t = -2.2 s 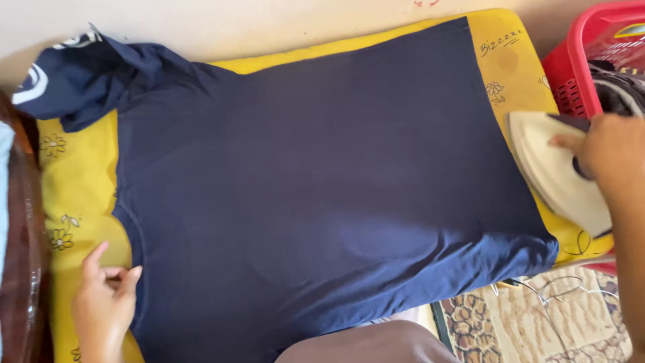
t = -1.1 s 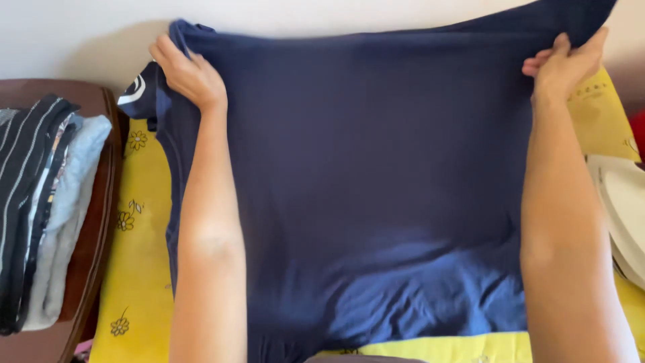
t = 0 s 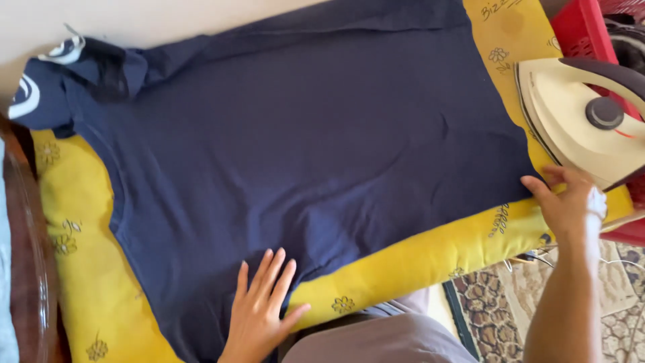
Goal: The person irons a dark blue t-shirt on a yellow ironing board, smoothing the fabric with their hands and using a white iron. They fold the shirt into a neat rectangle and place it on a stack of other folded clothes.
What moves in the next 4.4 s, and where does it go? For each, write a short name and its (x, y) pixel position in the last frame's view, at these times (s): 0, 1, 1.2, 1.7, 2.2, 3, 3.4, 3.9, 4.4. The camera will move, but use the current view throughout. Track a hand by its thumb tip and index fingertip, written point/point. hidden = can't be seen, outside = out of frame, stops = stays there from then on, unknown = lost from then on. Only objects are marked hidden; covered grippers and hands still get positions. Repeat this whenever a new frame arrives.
white and purple clothes iron: (587, 116) (587, 116) (587, 116) (587, 116) (587, 116) (495, 94) (483, 97) (456, 87) (516, 215)
left hand: (308, 305)/(293, 264) (292, 303)/(313, 275) (295, 292)/(301, 294) (382, 235)/(391, 191) (378, 239)/(392, 198) (409, 272)/(425, 224) (406, 275)/(423, 227) (405, 282)/(420, 231) (313, 312)/(320, 277)
right hand: (526, 177)/(545, 172) (538, 179)/(550, 161) (538, 180)/(548, 165) (356, 156)/(364, 114) (456, 174)/(488, 140) (477, 56)/(514, 36) (469, 58)/(505, 64) (427, 78)/(468, 53) (496, 247)/(533, 225)

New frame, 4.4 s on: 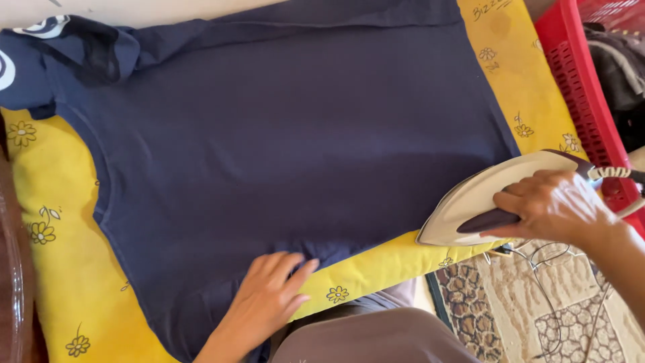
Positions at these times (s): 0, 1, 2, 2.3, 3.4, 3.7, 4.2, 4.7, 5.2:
dark blue long-sleeved t-shirt: (282, 141) (296, 141) (320, 149) (297, 138) (280, 145) (280, 138) (292, 149) stops
white and purple clothes iron: (504, 200) (380, 166) (267, 143) (249, 257) (142, 302) (268, 196) (301, 238) (221, 215) (146, 193)
left hand: (306, 298)/(314, 263) (263, 315)/(280, 291) (144, 272)/(56, 276) (123, 285)/(43, 292) (150, 330)/(76, 336) (139, 334)/(66, 340) (186, 281)/(144, 260) (212, 262)/(157, 246) (200, 273)/(152, 249)
right hand: (483, 232)/(517, 211) (355, 162)/(383, 138) (233, 129)/(267, 101) (255, 271)/(261, 240) (148, 303)/(162, 266) (272, 187)/(301, 153) (323, 208)/(332, 176) unknown

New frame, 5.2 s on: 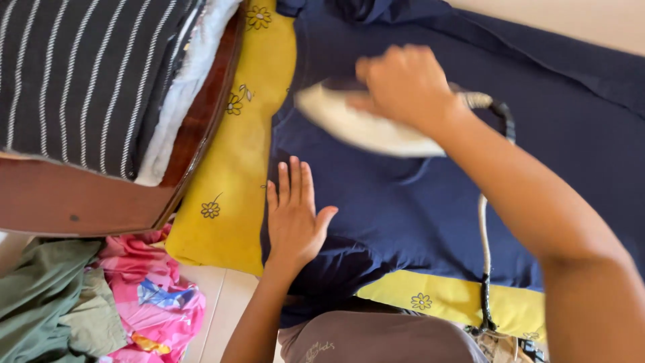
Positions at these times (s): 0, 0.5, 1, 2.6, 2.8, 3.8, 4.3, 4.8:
dark blue long-sleeved t-shirt: (459, 156) (459, 156) (459, 156) (459, 156) (459, 156) (479, 143) (469, 119) (461, 101)
white and purple clothes iron: (375, 119) (474, 145) (520, 259) outside outside outside stops
left hand: (337, 208)/(303, 165) (362, 170)/(341, 127) (346, 165)/(328, 125) (337, 175)/(324, 135) (320, 208)/(313, 165) (177, 241)/(200, 227) (294, 39)/(268, 69) (333, 44)/(303, 64)
right hand: (349, 107)/(371, 84) (461, 131)/(492, 114) (480, 286)/(500, 261) outside outside unknown

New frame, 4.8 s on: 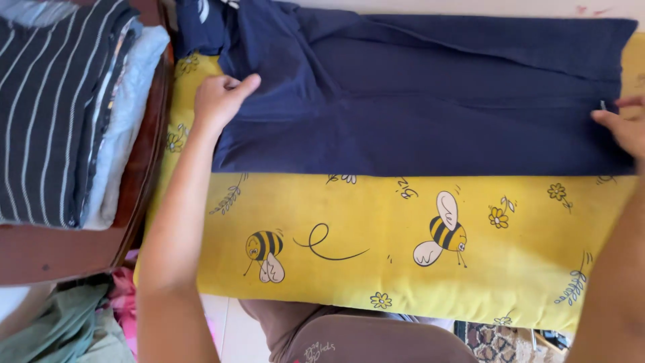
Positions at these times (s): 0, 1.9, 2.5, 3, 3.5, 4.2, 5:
dark blue long-sleeved t-shirt: (408, 101) (416, 99) (418, 94) (418, 94) (426, 95) stops
left hand: (258, 79)/(237, 101) (218, 150)/(212, 165) (328, 141)/(324, 112) (311, 168)/(309, 126) (313, 154)/(328, 129) (421, 135)/(413, 98) (351, 189)/(352, 154)
right hand: (591, 111)/(615, 103) (624, 122)/(623, 105) (515, 126)/(543, 91) (587, 120)/(609, 99) (579, 146)/(580, 115) outside unknown

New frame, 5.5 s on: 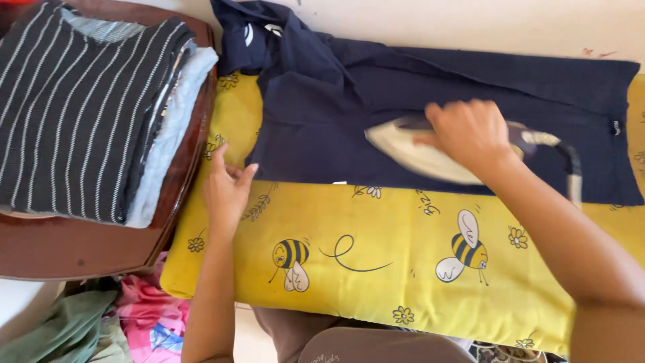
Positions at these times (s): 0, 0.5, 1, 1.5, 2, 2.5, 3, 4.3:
white and purple clothes iron: (441, 149) (306, 146) (295, 140) (430, 138) (518, 170) (598, 196) outside outside
left hand: (253, 167)/(225, 145) (246, 169)/(217, 141) (247, 172)/(223, 144) (353, 136)/(358, 112) (430, 140)/(423, 110) (436, 144)/(427, 109) (437, 142)/(429, 108) (374, 194)/(386, 167)
right hand: (423, 144)/(441, 122) (298, 142)/(312, 123) (292, 135)/(306, 114) (408, 127)/(438, 110) (485, 156)/(523, 148) (563, 166)/(607, 168) (638, 157)/outside outside

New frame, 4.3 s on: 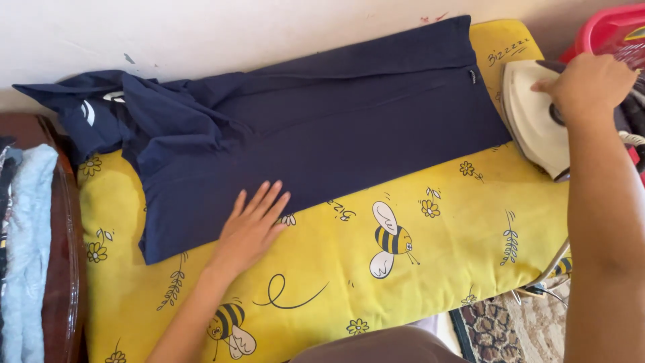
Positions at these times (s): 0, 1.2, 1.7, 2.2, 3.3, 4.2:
dark blue long-sleeved t-shirt: (312, 131) (321, 195) (315, 194) (324, 193) (325, 197) (329, 197)
white and purple clothes iron: (549, 116) hidden hidden hidden (513, 140) (513, 140)
left hand: (285, 224)/(287, 194) (176, 268)/(171, 248) (177, 265)/(168, 246) (175, 265)/(140, 248) (187, 307)/(206, 290) (240, 224)/(229, 232)
right hand: (530, 86)/(581, 76) (107, 108)/(102, 97) (77, 62)/(71, 36) unknown

